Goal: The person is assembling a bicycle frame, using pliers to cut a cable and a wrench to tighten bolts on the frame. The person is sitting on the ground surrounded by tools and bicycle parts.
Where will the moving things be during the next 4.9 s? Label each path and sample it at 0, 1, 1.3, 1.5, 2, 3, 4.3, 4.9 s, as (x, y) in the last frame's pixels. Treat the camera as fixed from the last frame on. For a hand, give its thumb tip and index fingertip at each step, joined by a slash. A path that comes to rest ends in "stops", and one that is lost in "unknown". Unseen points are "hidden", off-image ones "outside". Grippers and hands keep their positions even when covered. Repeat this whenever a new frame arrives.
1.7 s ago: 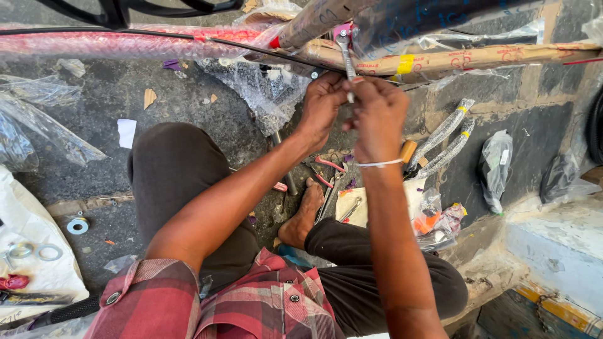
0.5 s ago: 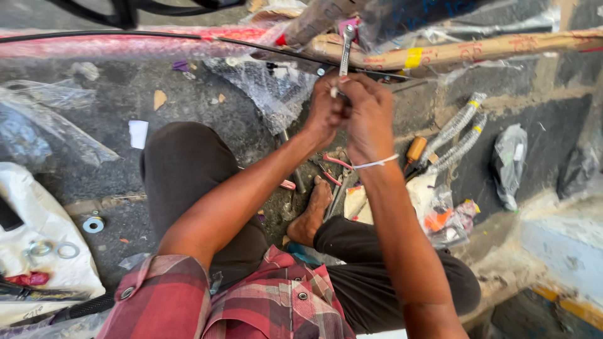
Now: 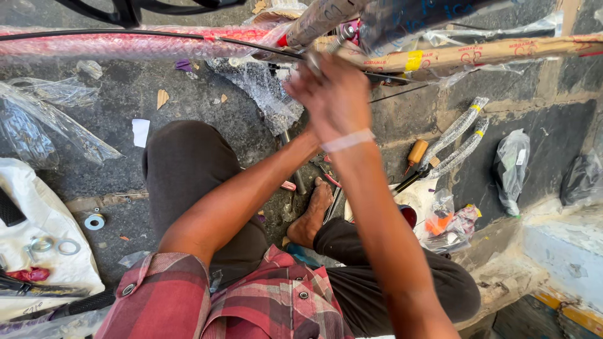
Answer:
silver open-ended wrench: (327, 50) (320, 44) (344, 54) (343, 57) (344, 57) (350, 58) (315, 42) (337, 57)
left hand: (346, 96)/(351, 90) (344, 90)/(347, 82) (346, 92)/(354, 82) (348, 88)/(354, 84) (345, 88)/(353, 78) (356, 84)/(362, 80) (349, 87)/(352, 84) (346, 92)/(348, 84)
right hand: (326, 60)/(318, 63) (316, 57)/(308, 55) (349, 77)/(339, 81) (346, 75)/(337, 77) (349, 75)/(339, 82) (356, 74)/(346, 85) (306, 50)/(298, 51) (333, 69)/(324, 71)

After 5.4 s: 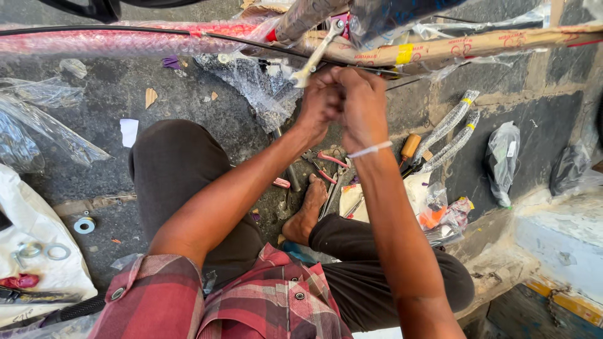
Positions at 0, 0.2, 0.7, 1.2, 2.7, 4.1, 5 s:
silver open-ended wrench: (318, 54) (318, 48) hidden hidden (358, 121) (325, 44) (320, 31)
left hand: (332, 86)/(336, 81) (323, 86)/(334, 80) (354, 71)/(356, 67) (343, 63)/(346, 61) (350, 65)/(348, 52) (335, 69)/(349, 63) (330, 72)/(344, 69)
right hand: (337, 65)/(328, 73) (314, 51)/(302, 60) (354, 131)/(345, 139) (237, 177)/(233, 165) (365, 137)/(351, 134) (326, 63)/(310, 60) (310, 46)/(302, 51)

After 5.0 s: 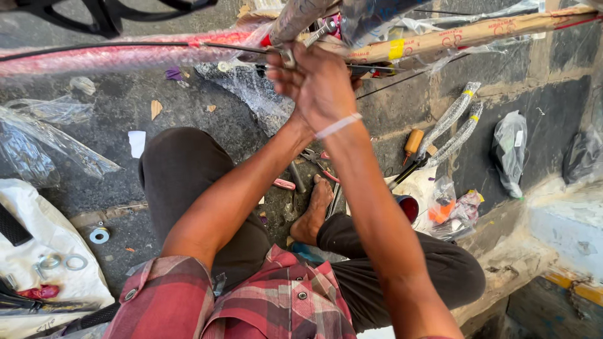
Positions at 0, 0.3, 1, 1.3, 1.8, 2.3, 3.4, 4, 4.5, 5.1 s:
silver open-ended wrench: (311, 40) (336, 58) (307, 41) (335, 57) (310, 45) (334, 56) (319, 57) (312, 42) (324, 58) (337, 57)
left hand: (327, 79)/(340, 75) (338, 74)/(340, 68) (332, 77)/(340, 76) (336, 73)/(342, 73) (322, 76)/(339, 70) (336, 80)/(340, 72) (314, 68)/(325, 68) (331, 72)/(336, 67) (332, 79)/(334, 77) (339, 75)/(340, 66)
right hand: (302, 56)/(295, 61) (341, 73)/(330, 84) (302, 56)/(293, 56) (336, 73)/(327, 82) (302, 55)/(290, 52) (334, 73)/(325, 76) (317, 73)/(305, 74) (310, 52)/(292, 47) (321, 68)/(310, 68) (345, 70)/(334, 77)

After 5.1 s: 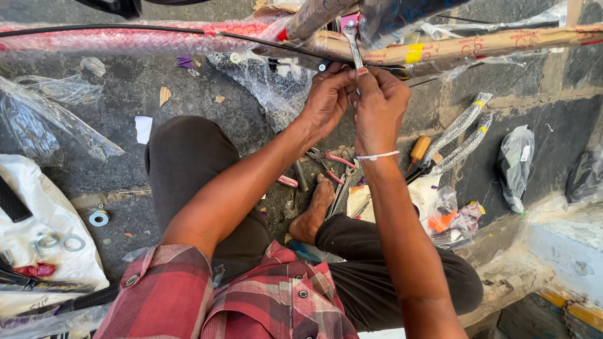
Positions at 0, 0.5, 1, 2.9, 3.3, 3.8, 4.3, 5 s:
silver open-ended wrench: (356, 56) (326, 39) (352, 54) (347, 57) (336, 50) (354, 55) (347, 56) (325, 47)
left hand: (354, 74)/(356, 65) (348, 73)/(358, 71) (350, 70)/(356, 63) (338, 64)/(351, 60) (342, 74)/(354, 71) (350, 76)/(356, 68) (347, 71)/(355, 69) (345, 75)/(353, 70)
right hand: (363, 69)/(350, 75) (317, 56)/(305, 50) (354, 67)/(342, 76) (347, 69)/(336, 72) (330, 59)/(320, 56) (356, 70)/(345, 73) (347, 70)/(333, 74) (319, 61)/(310, 60)

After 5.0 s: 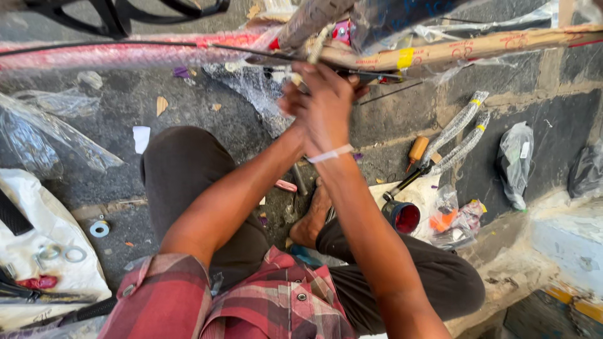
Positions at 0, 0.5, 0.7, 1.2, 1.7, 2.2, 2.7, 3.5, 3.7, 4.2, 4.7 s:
silver open-ended wrench: (315, 54) (330, 61) (308, 48) (340, 62) (341, 59) (325, 54) (318, 54) (313, 43) (334, 54) (328, 49) (336, 55)
left hand: (337, 79)/(344, 74) (339, 81)/(346, 77) (339, 81)/(348, 79) (342, 80)/(346, 77) (341, 76)/(345, 71) (330, 71)/(347, 70) (339, 81)/(344, 77) (340, 74)/(347, 68) (339, 74)/(345, 75) (319, 71)/(325, 75) (339, 76)/(348, 77)
right hand: (310, 67)/(300, 67) (322, 73)/(315, 68) (302, 68)/(290, 63) (341, 74)/(329, 74) (346, 77)/(333, 83) (322, 70)/(310, 68) (318, 64)/(300, 61) (308, 67)/(294, 65) (333, 69)/(320, 75) (327, 63)/(315, 66) (339, 68)/(328, 71)

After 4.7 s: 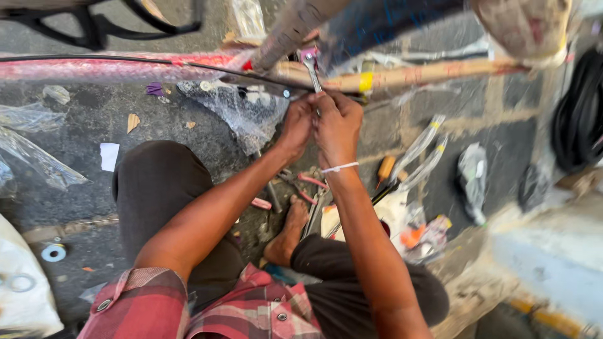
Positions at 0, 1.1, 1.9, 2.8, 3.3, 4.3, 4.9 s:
silver open-ended wrench: (316, 83) (287, 73) (321, 86) (322, 84) (320, 77) (317, 88) (320, 80)
left hand: (318, 100)/(327, 101) (327, 112)/(332, 113) (329, 116)/(338, 110) (329, 118)/(331, 119) (322, 111)/(326, 116) (323, 113)/(323, 123) (319, 101)/(328, 112)
right hand: (319, 95)/(309, 97) (297, 89)/(271, 85) (325, 96)/(312, 106) (326, 90)/(314, 99) (325, 88)/(313, 102) (319, 94)/(303, 105) (326, 87)/(314, 109)

